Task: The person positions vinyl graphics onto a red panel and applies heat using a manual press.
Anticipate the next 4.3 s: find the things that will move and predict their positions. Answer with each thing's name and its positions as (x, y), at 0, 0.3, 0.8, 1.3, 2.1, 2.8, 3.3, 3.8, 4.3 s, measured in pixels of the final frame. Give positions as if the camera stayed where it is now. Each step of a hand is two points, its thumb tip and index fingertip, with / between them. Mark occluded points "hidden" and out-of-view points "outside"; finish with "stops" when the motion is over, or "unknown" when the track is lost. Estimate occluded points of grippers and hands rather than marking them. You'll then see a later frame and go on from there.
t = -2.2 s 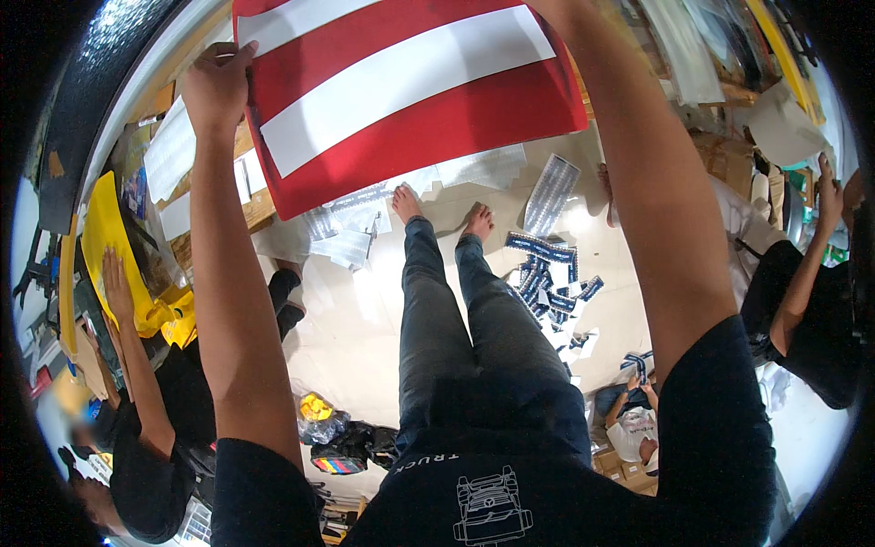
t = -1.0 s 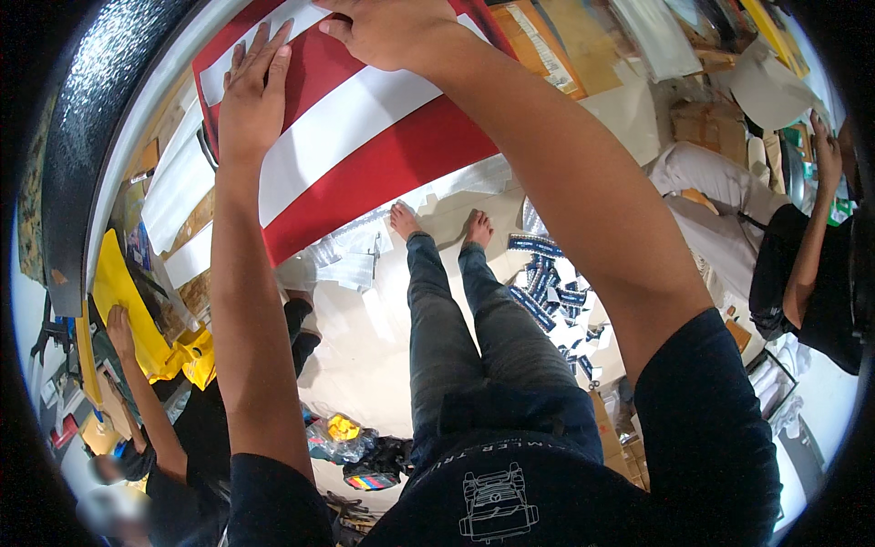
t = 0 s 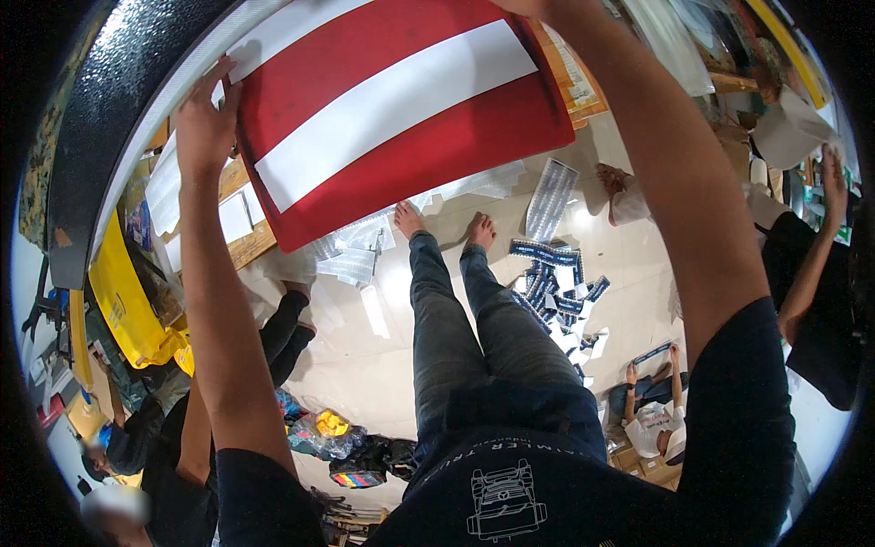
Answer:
white blank strip: (298, 19) (296, 18) (284, 24) (316, 14) (323, 4) hidden hidden (318, 24) (326, 11)
left hand: (232, 81)/(231, 59) (222, 79)/(223, 64) (168, 123)/(174, 106) (235, 76)/(226, 67) (242, 60)/(228, 49) (297, 43)/(291, 32) (273, 44)/(275, 36) (305, 22)/(306, 30) (308, 28)/(287, 25)
right hand: outside outside outside outside outside (365, 3)/outside outside (344, 17)/outside (349, 8)/outside

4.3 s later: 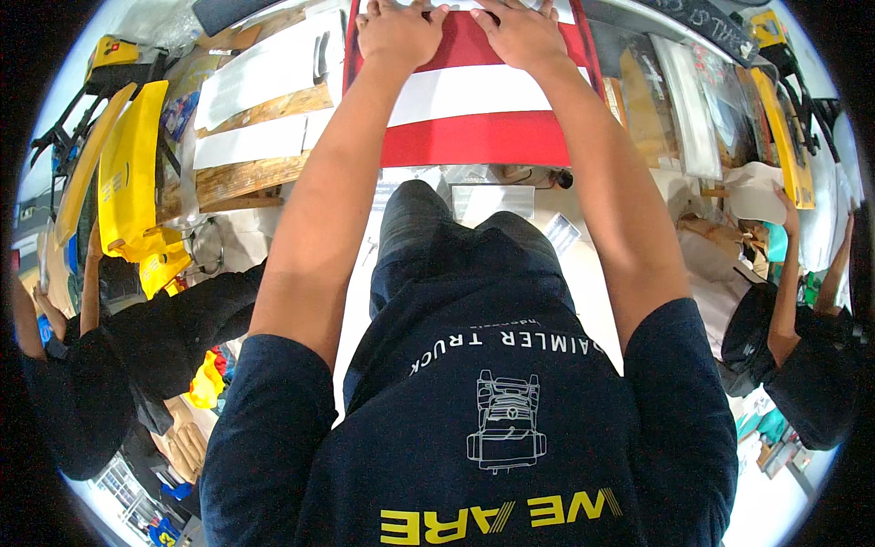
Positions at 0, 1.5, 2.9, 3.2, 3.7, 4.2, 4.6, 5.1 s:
white blank strip: (459, 4) (392, 9) (392, 9) (392, 9) hidden hidden hidden hidden
white blank strip: (462, 90) (472, 94) (464, 38) (466, 36) (468, 35) (468, 36) (464, 38) (455, 38)
left hand: (439, 10)/outside (374, 104)/(355, 81) (355, 55)/(360, 39) (358, 52)/(361, 35) (360, 49)/(362, 32) (362, 50)/(366, 38) (407, 31)/(407, 14) (411, 45)/(410, 25)
right hand: (478, 11)/outside (574, 91)/(580, 62) (565, 60)/(569, 44) (567, 60)/(576, 47) (567, 58)/(574, 47) (572, 55)/(577, 45) (528, 37)/(538, 36) (496, 36)/(506, 28)

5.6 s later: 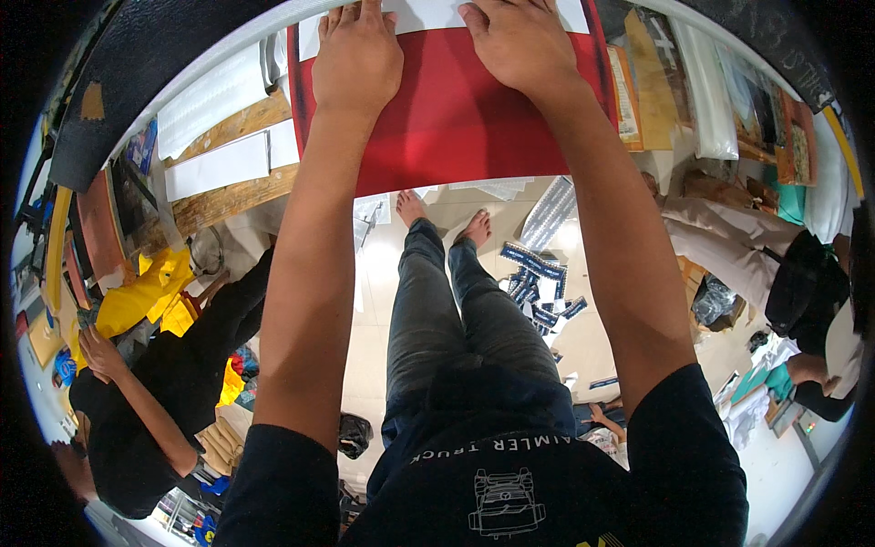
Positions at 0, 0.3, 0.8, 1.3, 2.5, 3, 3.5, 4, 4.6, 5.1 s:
white blank strip: (435, 14) (436, 14) (437, 15) (436, 12) (442, 16) (442, 16) (437, 11) (400, 29) (432, 17) (440, 10)
left hand: (381, 39)/(377, 32) (379, 35)/(376, 17) (394, 16)/(359, 13) (382, 17)/outside (378, 9)/outside (383, 1)/outside (380, 17)/(360, 9) (380, 0)/outside (301, 17)/(307, 0) (306, 15)/outside
right hand: (471, 12)/(488, 7) (470, 10)/outside (466, 5)/outside outside outside outside outside outside outside outside

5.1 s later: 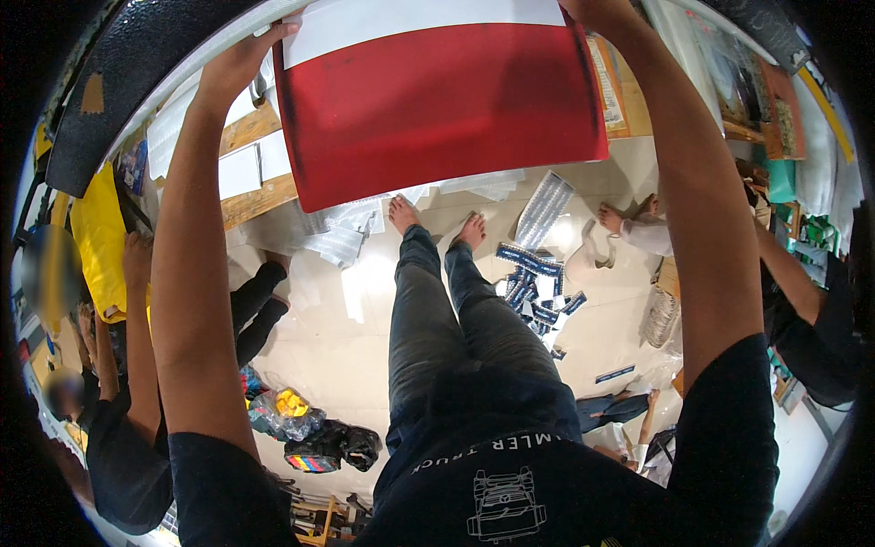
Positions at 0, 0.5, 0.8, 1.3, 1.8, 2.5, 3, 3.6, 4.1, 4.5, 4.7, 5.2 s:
white blank strip: (421, 12) (375, 19) (343, 26) (287, 44) stops
printed BCA Expo transfer sheet: hidden hidden (170, 117) (196, 112) (169, 127) (206, 217) (309, 255) (485, 241) (492, 247) (488, 234) (491, 234) (498, 247)
stack of white transfer sheets: (167, 134) (167, 134) (167, 134) (167, 134) (167, 134) (167, 134) (167, 134) (185, 115) (181, 105) (185, 107) stops
left hand: (291, 26)/(295, 5) (306, 27)/(292, 13) (275, 70)/(253, 52) (255, 118)/(241, 86) (226, 118)/(217, 82) (241, 222)/(208, 186) (261, 237)/(274, 213) (262, 98)/(239, 75) (265, 77)/(234, 64) (270, 64)/(246, 50) unknown
right hand: outside outside (593, 53)/(599, 38) (568, 300)/(571, 299) (409, 212)/(421, 199) (294, 173)/(297, 167) (497, 203)/(483, 147) (580, 289)/(572, 275) (554, 277)/(555, 267) (546, 268)/(549, 258) (548, 267)/(549, 259) (550, 288)/(552, 274)

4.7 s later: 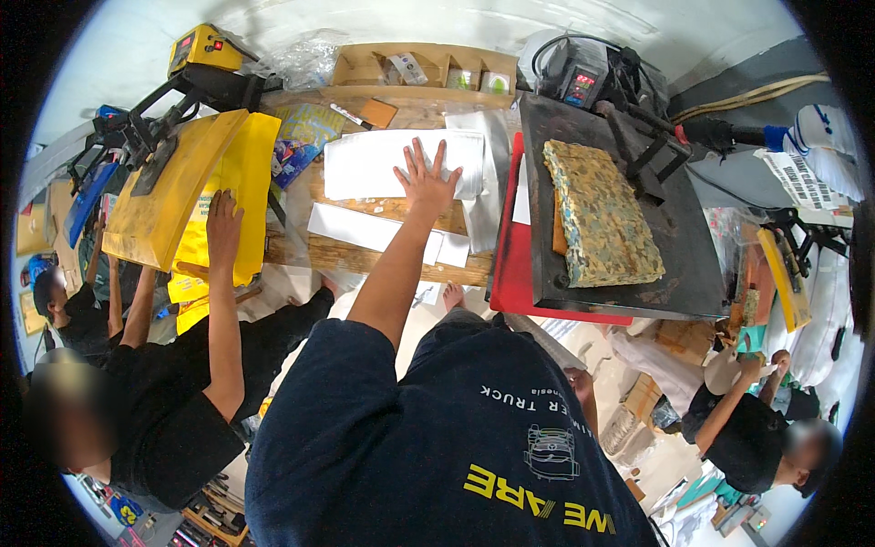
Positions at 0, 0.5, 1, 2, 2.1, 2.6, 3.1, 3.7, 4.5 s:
printed BCA Expo transfer sheet: (544, 342) (543, 350) (547, 359) (566, 345) (569, 347) (583, 376) (584, 379) (589, 260) (575, 211)
small brown square pad: (379, 114) (385, 111) (406, 114) (452, 153) stops
right hand: (566, 370)/(567, 365) (561, 383)/(565, 375) (562, 390)/(564, 382) (574, 352)/(586, 338) (576, 351)/(587, 334) (616, 392)/(620, 364) (631, 376)/(637, 343) (644, 271)/(654, 249) (612, 220)/(626, 201)

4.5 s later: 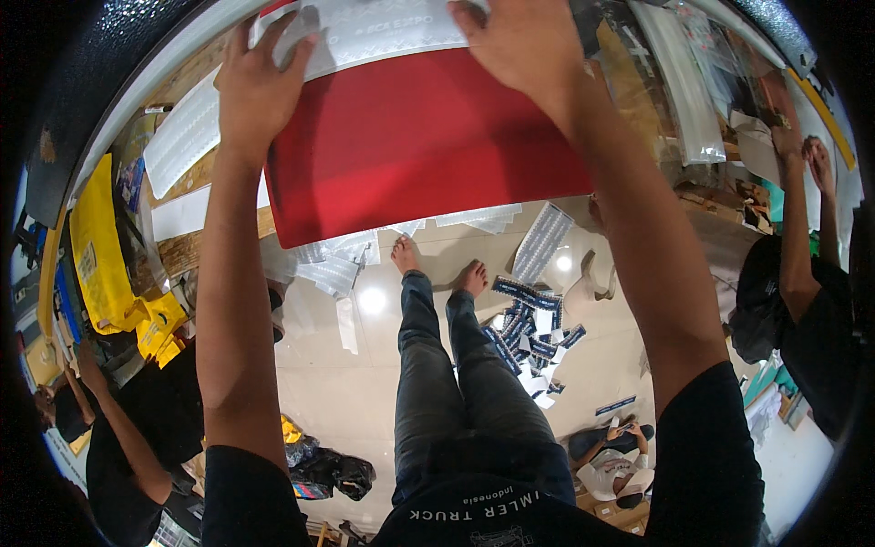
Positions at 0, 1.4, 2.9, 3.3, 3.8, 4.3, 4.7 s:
left hand: (312, 40)/(291, 9) (345, 42)/(319, 7) (359, 40)/(335, 8) (358, 37)/(330, 4) (356, 46)/(341, 6) (357, 44)/(342, 5) (359, 39)/(335, 4)
right hand: (461, 9)/outside (425, 11)/outside (446, 26)/(493, 25) (445, 19)/(491, 24) (437, 13)/(477, 3) (437, 12)/(478, 5) (439, 15)/outside

